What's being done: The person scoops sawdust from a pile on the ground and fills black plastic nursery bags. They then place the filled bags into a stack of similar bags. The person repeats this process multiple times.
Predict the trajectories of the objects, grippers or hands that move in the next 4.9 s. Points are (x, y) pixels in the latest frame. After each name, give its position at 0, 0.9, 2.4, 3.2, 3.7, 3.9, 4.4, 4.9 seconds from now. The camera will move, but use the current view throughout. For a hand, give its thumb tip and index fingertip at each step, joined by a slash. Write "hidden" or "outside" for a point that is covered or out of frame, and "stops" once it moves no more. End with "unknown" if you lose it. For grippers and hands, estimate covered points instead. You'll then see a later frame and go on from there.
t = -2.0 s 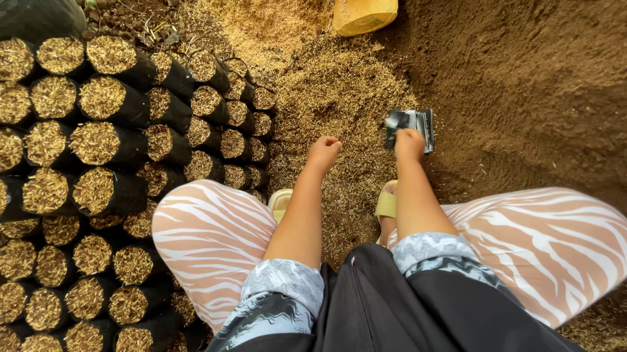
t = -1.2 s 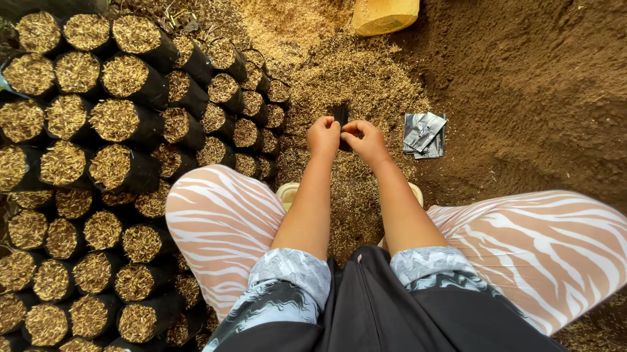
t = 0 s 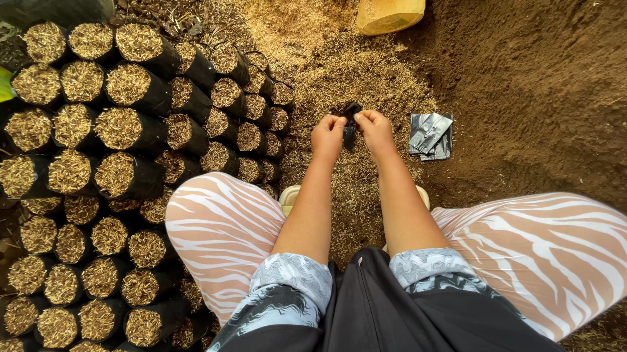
black plastic nursery bag: (350, 121) (352, 123) (343, 120) (362, 118) (352, 127) (351, 124) (356, 136) (347, 124)
left hand: (344, 119)/(343, 125) (344, 110)/(343, 118) (333, 124)/(325, 122) (338, 111)/(335, 112) (330, 127)/(330, 125) (328, 127)/(327, 125) (333, 133)/(331, 132) (329, 125)/(326, 126)
right hand: (357, 115)/(355, 118) (354, 121)/(355, 120) (358, 121)/(361, 116) (375, 127)/(369, 127) (360, 136)/(358, 139) (366, 130)/(366, 129) (367, 118)/(365, 113) (352, 108)/(354, 117)

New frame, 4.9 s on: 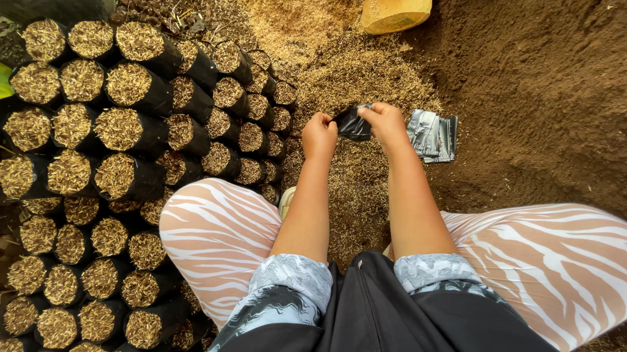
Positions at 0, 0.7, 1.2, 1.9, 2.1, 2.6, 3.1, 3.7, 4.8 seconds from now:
black plastic nursery bag: (352, 123) (351, 118) (362, 122) (360, 116) (355, 129) (343, 126) (350, 122) (336, 124) (346, 125)
left hand: (333, 124)/(330, 124) (331, 122)/(328, 124) (344, 119)/(342, 115) (339, 100)/(337, 108) (347, 109)/(334, 119) (330, 119)/(327, 119) (345, 122)/(336, 116) (324, 118)/(322, 119) (335, 121)/(332, 121)
right hand: (358, 107)/(360, 116) (363, 109)/(365, 108) (360, 107)/(358, 113) (347, 130)/(349, 131) (339, 146)/(344, 147) (351, 124)/(342, 127) (373, 106)/(347, 115) (374, 105)/(368, 106) (351, 101)/(352, 98)

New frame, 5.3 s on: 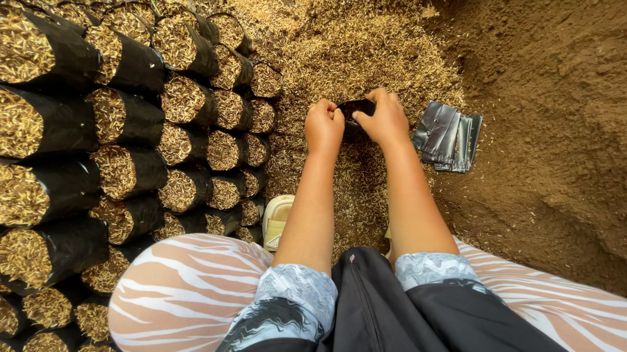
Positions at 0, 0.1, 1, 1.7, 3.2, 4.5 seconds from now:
left hand: (338, 110)/(335, 112) (337, 110)/(333, 113) (351, 127)/(338, 134) (341, 123)/(333, 132) (339, 131)/(335, 137) (354, 133)/(352, 133)
right hand: (358, 114)/(372, 99) (358, 113)/(364, 108) (373, 94)/(381, 78) (381, 98)/(379, 88) (364, 121)/(372, 116) (362, 147)/(361, 138)

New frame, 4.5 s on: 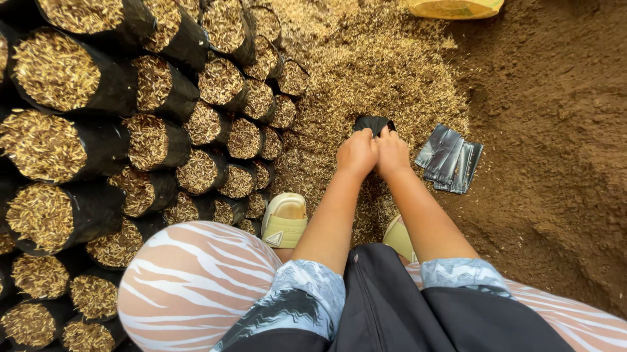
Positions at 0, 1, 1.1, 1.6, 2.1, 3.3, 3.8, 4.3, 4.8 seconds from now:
black plastic nursery bag: (373, 126) (389, 134) (385, 140) (373, 134) (373, 128) (375, 131) (367, 123) stops
left hand: (373, 139)/(370, 139) (386, 124)/(393, 110) (383, 118)/(389, 113) (354, 147)/(348, 149) (367, 131)/(366, 125) (364, 119)/(362, 118) (350, 120)/(350, 122) (358, 121)/(355, 122) (360, 118)/(355, 120)
right hand: (376, 154)/(376, 145) (386, 142)/(387, 158) (376, 147)/(376, 156) (390, 140)/(390, 129) (372, 155)/(376, 137) (376, 135)/(382, 145) (389, 126)/(387, 129) (367, 167)/(374, 153) (396, 116)/(391, 111)

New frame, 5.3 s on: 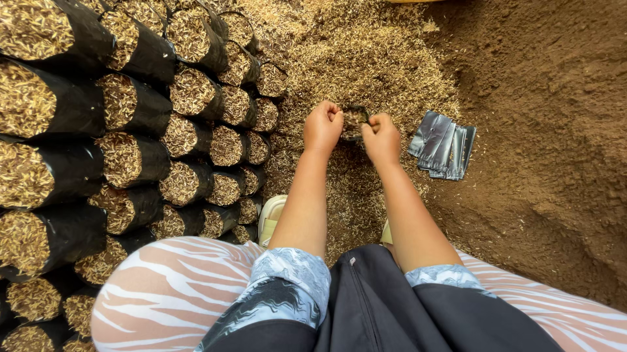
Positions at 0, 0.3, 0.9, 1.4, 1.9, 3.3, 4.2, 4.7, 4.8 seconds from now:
left hand: (339, 115)/(336, 118) (336, 117)/(334, 120) (339, 118)/(335, 121) (346, 122)/(335, 123) (343, 124)/(339, 129) (351, 135)/(330, 142) (346, 128)/(332, 138) stops
right hand: (363, 125)/(368, 124) (367, 117)/(372, 119) (356, 97)/(366, 82) (386, 94)/(383, 93) (360, 152)/(352, 120) (353, 133)/(372, 132) (348, 176)/(358, 156) (391, 112)/(385, 111) (389, 104)/(383, 102)

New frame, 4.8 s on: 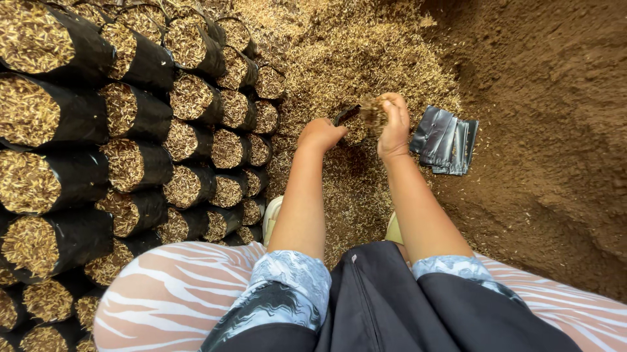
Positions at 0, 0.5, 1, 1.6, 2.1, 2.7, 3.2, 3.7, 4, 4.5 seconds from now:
left hand: (344, 132)/(333, 137) (336, 127)/(332, 130) (339, 125)/(335, 129) (348, 114)/(343, 108) (349, 116)/(344, 113) (346, 115)/(342, 112) (346, 120)/(333, 126) (348, 123)/(335, 131) (349, 136)/(337, 141) (343, 135)/(341, 140)
right hand: (387, 103)/(381, 101) (357, 134)/(356, 120) (343, 143)/(350, 124) (355, 115)/(360, 107) (371, 53)/(372, 40) (360, 81)/(358, 74) (376, 94)/(386, 82) (375, 128)/(378, 108) (378, 121)/(376, 113) (367, 148)/(354, 119)

